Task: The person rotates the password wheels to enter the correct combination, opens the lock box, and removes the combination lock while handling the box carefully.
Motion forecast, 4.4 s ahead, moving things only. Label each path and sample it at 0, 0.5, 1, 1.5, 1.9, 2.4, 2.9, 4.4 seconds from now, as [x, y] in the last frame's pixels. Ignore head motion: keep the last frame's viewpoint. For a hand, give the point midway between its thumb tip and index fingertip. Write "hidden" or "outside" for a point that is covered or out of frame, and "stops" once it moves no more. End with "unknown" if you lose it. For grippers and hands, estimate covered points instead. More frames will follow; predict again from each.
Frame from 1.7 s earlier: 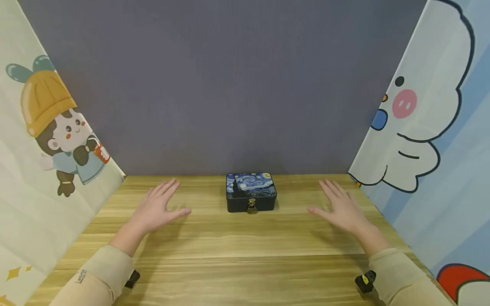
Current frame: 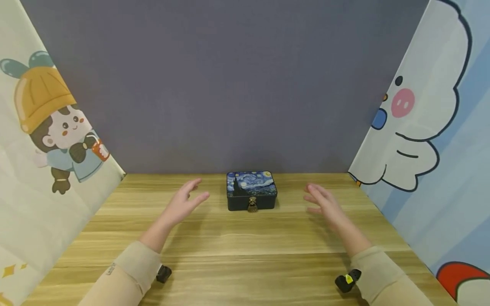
left hand: [205, 186] [216, 191] [227, 197] [232, 199] [239, 197] [242, 203] [248, 209] [252, 211]
right hand: [312, 186] [303, 190] [294, 192] [283, 199] [278, 198] [273, 203] [268, 206] [263, 209]

